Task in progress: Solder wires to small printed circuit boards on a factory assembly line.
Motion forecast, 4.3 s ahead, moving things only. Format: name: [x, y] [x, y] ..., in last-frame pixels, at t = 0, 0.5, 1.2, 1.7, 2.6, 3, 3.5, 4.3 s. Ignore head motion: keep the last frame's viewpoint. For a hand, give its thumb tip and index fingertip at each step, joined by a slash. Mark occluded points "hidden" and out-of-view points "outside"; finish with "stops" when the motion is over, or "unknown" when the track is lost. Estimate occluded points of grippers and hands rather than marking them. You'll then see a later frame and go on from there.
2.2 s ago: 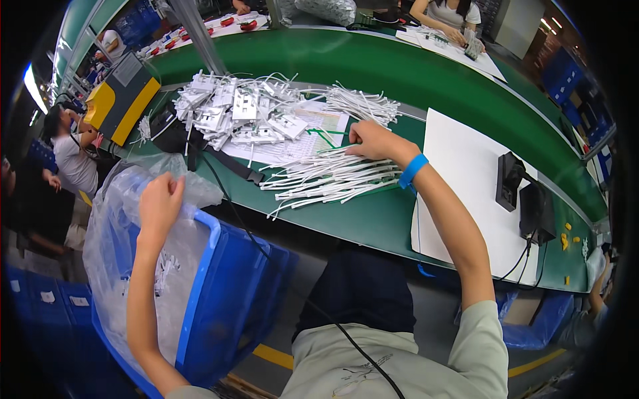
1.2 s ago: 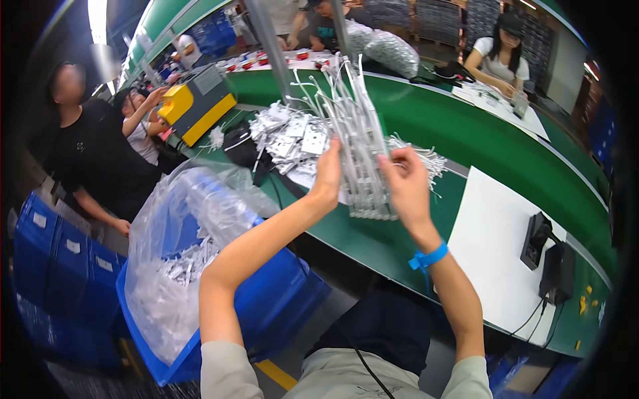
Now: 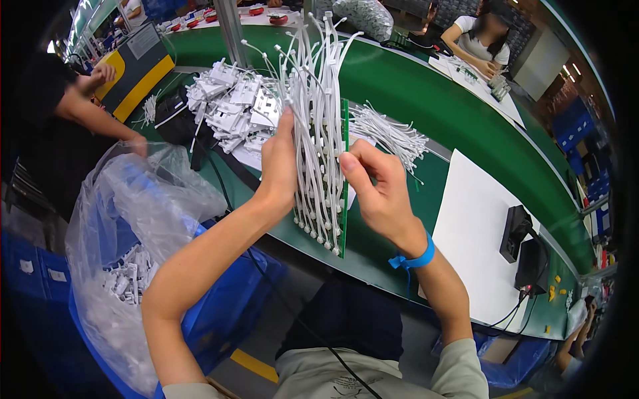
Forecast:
green circuit board panel with white wires: [318, 160] [328, 161] [316, 156] [304, 148] [292, 142] [290, 143] [291, 142] [280, 140]
left hand: [282, 108]/[319, 119] [296, 112]/[325, 125] [284, 112]/[316, 116] [264, 104]/[294, 104] [253, 103]/[283, 102] [252, 103]/[282, 102] [253, 102]/[280, 102] [245, 99]/[273, 97]
right hand: [339, 161]/[348, 174] [364, 140]/[369, 155] [335, 159]/[353, 166] [338, 171]/[343, 181] [329, 176]/[339, 184] [332, 174]/[340, 184] [331, 168]/[337, 182] [317, 194]/[326, 204]

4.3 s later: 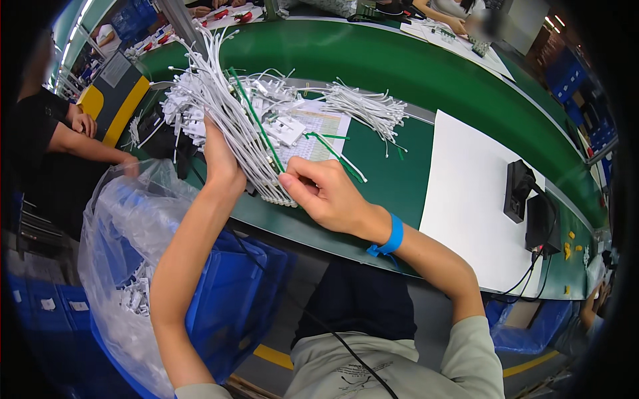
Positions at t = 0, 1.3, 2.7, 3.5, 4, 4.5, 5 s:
green circuit board panel with white wires: [243, 135] [182, 91] [231, 144] [198, 105] [211, 118] [200, 116] [199, 108]
thin green circuit board edge strips: [327, 144] [327, 144] [325, 138] [329, 144] [355, 172] [318, 162] [515, 376]
left hand: [206, 104]/[235, 95] [189, 95]/[193, 105] [213, 115]/[230, 127] [205, 91]/[205, 99] [207, 98]/[218, 112] [205, 100]/[211, 113] [205, 94]/[208, 103]
right hand: [283, 180]/[296, 189] [228, 168]/[245, 149] [331, 149]/[339, 134] [337, 156]/[342, 147] [412, 142]/[410, 150] [332, 162]/[335, 161] [512, 333]/[519, 318]

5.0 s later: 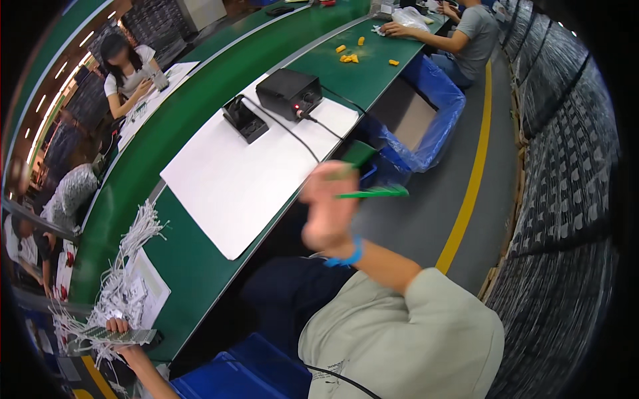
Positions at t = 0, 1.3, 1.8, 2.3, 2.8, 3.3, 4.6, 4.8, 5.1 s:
green circuit board panel with white wires: [110, 336] [116, 380] [110, 369] [109, 356] [116, 352] [116, 350] [124, 329] [136, 313] [143, 288]
thin green circuit board edge strips: [367, 194] [443, 188] [443, 188] [443, 188] [443, 188] [443, 188] hidden hidden hidden
blue bin with plastic liner and cardboard bottom: [414, 118] [413, 118] [415, 118] [425, 143] [467, 210] [446, 245] [330, 268] stops
left hand: [103, 327]/[109, 329] [107, 369]/[117, 372] [103, 364]/[114, 361] [105, 346]/[112, 350] [107, 340]/[113, 346] [108, 338]/[114, 345] [110, 333]/[123, 326] [108, 315]/[120, 302] [126, 285]/[129, 297]
right hand: [319, 186]/[309, 173] [414, 156]/[409, 155] [435, 142]/[429, 143] [460, 200]/[459, 196] [488, 263]/[483, 262] [432, 286]/[428, 281] [379, 232]/[384, 234] [382, 221]/[389, 220] [239, 221]/[235, 221]

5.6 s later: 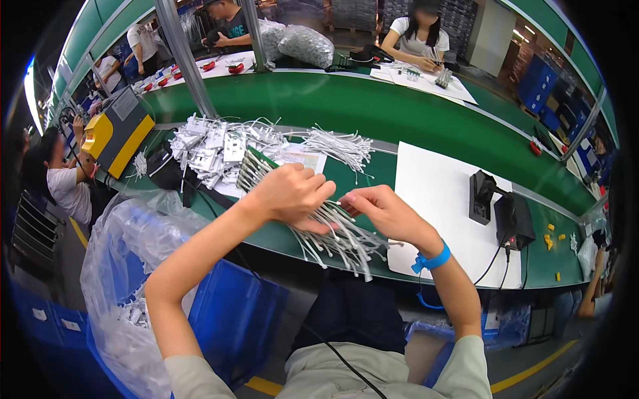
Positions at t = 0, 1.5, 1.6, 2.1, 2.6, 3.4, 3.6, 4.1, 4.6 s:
green circuit board panel with white wires: [305, 207] [299, 177] [298, 174] [286, 189] [291, 189] [299, 196] [301, 196] [294, 188] [300, 190]
left hand: [335, 228]/[315, 194] [274, 149]/[290, 161] [270, 148]/[293, 158] [257, 159]/[290, 161] [264, 153]/[292, 164] [272, 156]/[300, 172] [272, 153]/[298, 172] [263, 147]/[292, 163] [274, 153]/[296, 173]
right hand: [345, 196]/[341, 210] [327, 160]/[327, 179] [323, 155]/[329, 174] [296, 169]/[303, 180] [307, 165]/[319, 179] [320, 151]/[324, 169] [320, 145]/[325, 164] [307, 125]/[312, 142] [313, 123]/[316, 143]

